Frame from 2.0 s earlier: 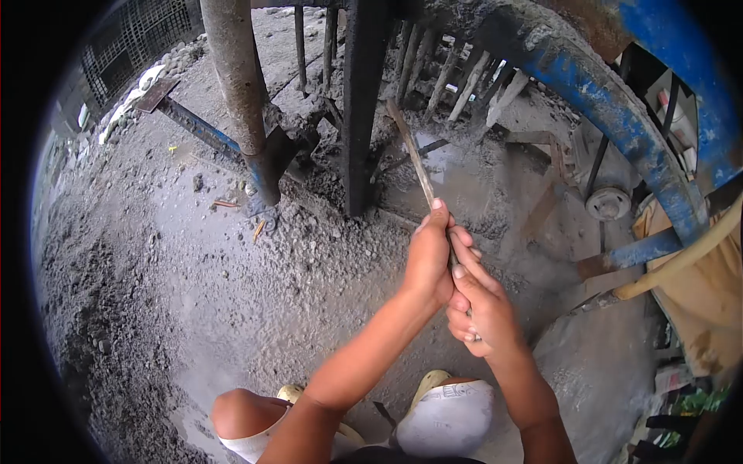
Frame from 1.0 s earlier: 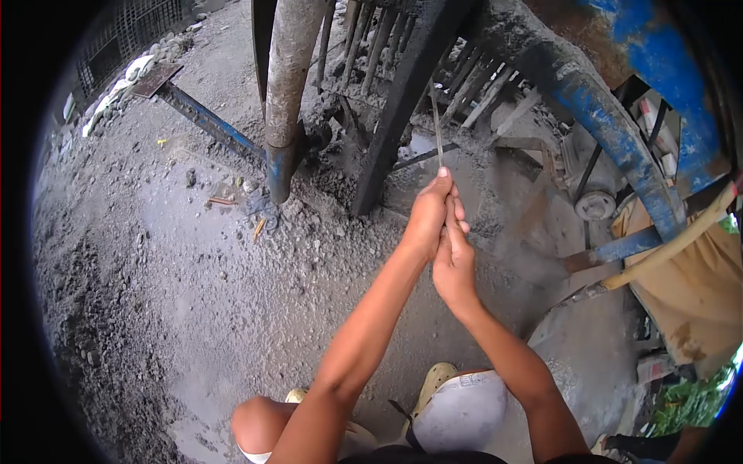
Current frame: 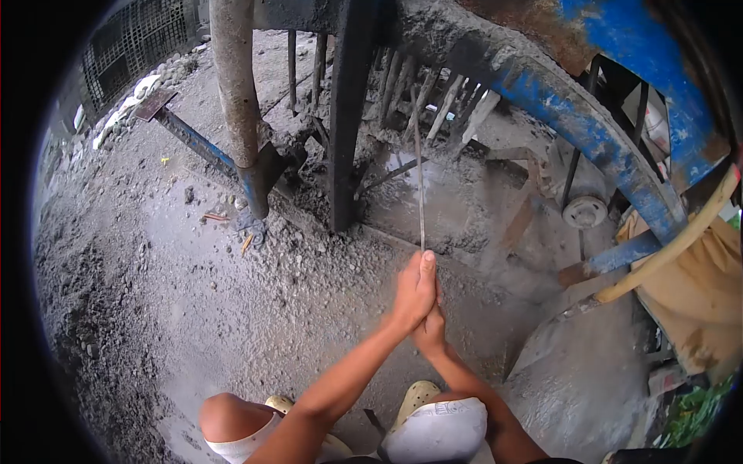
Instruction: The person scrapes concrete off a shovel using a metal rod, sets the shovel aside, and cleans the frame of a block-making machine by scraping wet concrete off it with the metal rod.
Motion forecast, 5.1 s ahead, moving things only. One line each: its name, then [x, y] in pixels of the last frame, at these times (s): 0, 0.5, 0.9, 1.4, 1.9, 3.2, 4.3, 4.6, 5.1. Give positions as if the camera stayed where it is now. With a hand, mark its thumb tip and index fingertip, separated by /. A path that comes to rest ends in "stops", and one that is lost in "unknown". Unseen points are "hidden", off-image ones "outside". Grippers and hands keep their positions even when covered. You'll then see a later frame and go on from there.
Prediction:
long flat metal rod: [421, 203] [402, 208] [408, 201] [402, 205] [400, 205] [425, 219] [391, 210] [422, 226] [440, 209]
left hand: [425, 251]/[428, 271] [412, 230]/[415, 247] [414, 230]/[415, 244] [412, 231]/[412, 249] [413, 225]/[414, 244] [425, 242]/[421, 257] [408, 242]/[404, 253] [430, 266]/[428, 275] [434, 241]/[436, 258]
right hand: [413, 294]/[422, 270] [406, 283]/[415, 260] [403, 278]/[412, 256] [401, 279]/[405, 264] [401, 274]/[405, 257] [406, 290]/[414, 270] [392, 281]/[396, 262] [415, 309]/[424, 286] [425, 283]/[435, 260]

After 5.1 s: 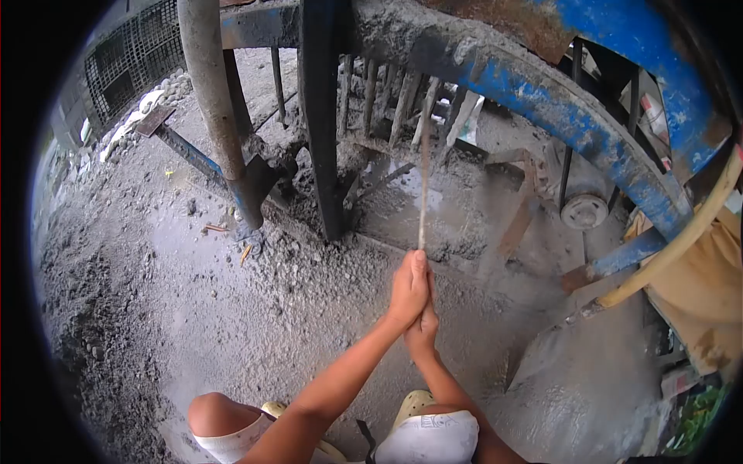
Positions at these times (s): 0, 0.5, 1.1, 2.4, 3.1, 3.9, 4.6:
long flat metal rod: [423, 215] [406, 220] [399, 223] hidden [397, 219] [403, 211] [409, 212]
left hand: [416, 247]/[421, 264] [406, 251]/[412, 268] [401, 244]/[402, 260] [411, 263]/[416, 273] [386, 254]/[406, 266] [337, 276]/[334, 269] [291, 279]/[294, 263]
right hand: [409, 290]/[420, 266] [395, 295]/[396, 281] [385, 295]/[394, 280] [391, 298]/[416, 267] [371, 310]/[410, 273] [378, 298]/[382, 289] [386, 281]/[383, 284]

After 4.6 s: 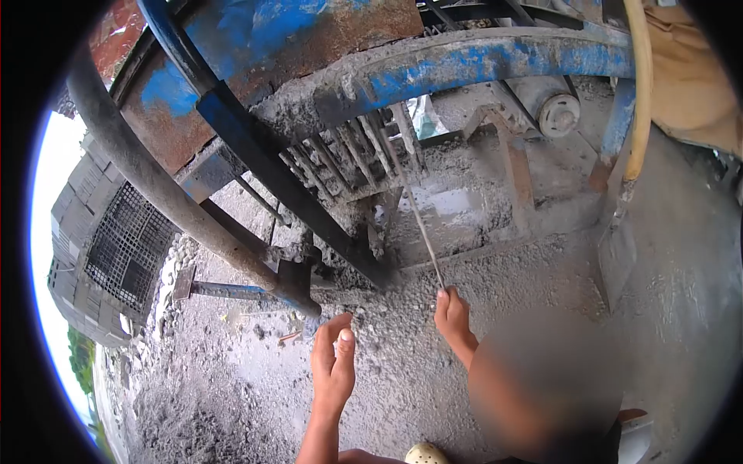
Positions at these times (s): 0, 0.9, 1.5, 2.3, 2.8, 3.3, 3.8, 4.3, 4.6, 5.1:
long flat metal rod: [420, 225] [423, 223] [450, 235] [437, 241] [426, 240] [450, 246] [447, 226] [425, 232] [429, 239] [437, 237]
left hand: [346, 329]/[346, 317] [326, 335]/[332, 325] [321, 340]/[329, 329] [329, 340]/[338, 329] [324, 338]/[334, 327] [321, 331]/[332, 323] [309, 331]/[322, 322] [313, 332]/[327, 323] [316, 331]/[328, 321] [300, 334]/[319, 322]
right hand: [438, 289]/[439, 293] [447, 286]/[450, 291] [454, 287]/[457, 290] [448, 293]/[448, 301] [448, 299]/[444, 304] [451, 298]/[445, 305] [444, 307]/[435, 312] [436, 295]/[434, 303] [442, 302]/[442, 307] [466, 290]/[469, 296]

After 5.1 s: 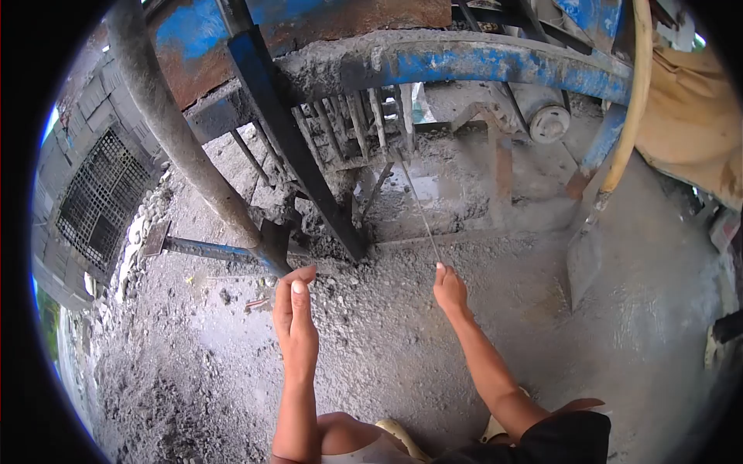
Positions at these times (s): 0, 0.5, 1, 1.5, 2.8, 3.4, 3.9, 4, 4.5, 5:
long flat metal rod: [421, 215] [444, 195] [442, 211] [439, 202] [440, 205] [441, 211] [461, 177] [438, 167] [447, 207] [405, 202]
left hand: [297, 284]/[313, 276] [283, 298]/[303, 287] [284, 300]/[299, 288] [291, 296]/[307, 287] [293, 296]/[308, 286] [313, 288]/[324, 282] [320, 301]/[324, 299] [313, 306]/[316, 305] [280, 322]/[286, 318] [281, 332]/[286, 327]
right hand: [444, 268]/[444, 275] [451, 269]/[453, 273] [457, 261]/[460, 265] [472, 244]/[478, 251] [469, 248]/[474, 256] [472, 258]/[475, 265] [435, 240]/[422, 259] [416, 240]/[403, 259] [391, 228]/[374, 242] [459, 246]/[462, 253]

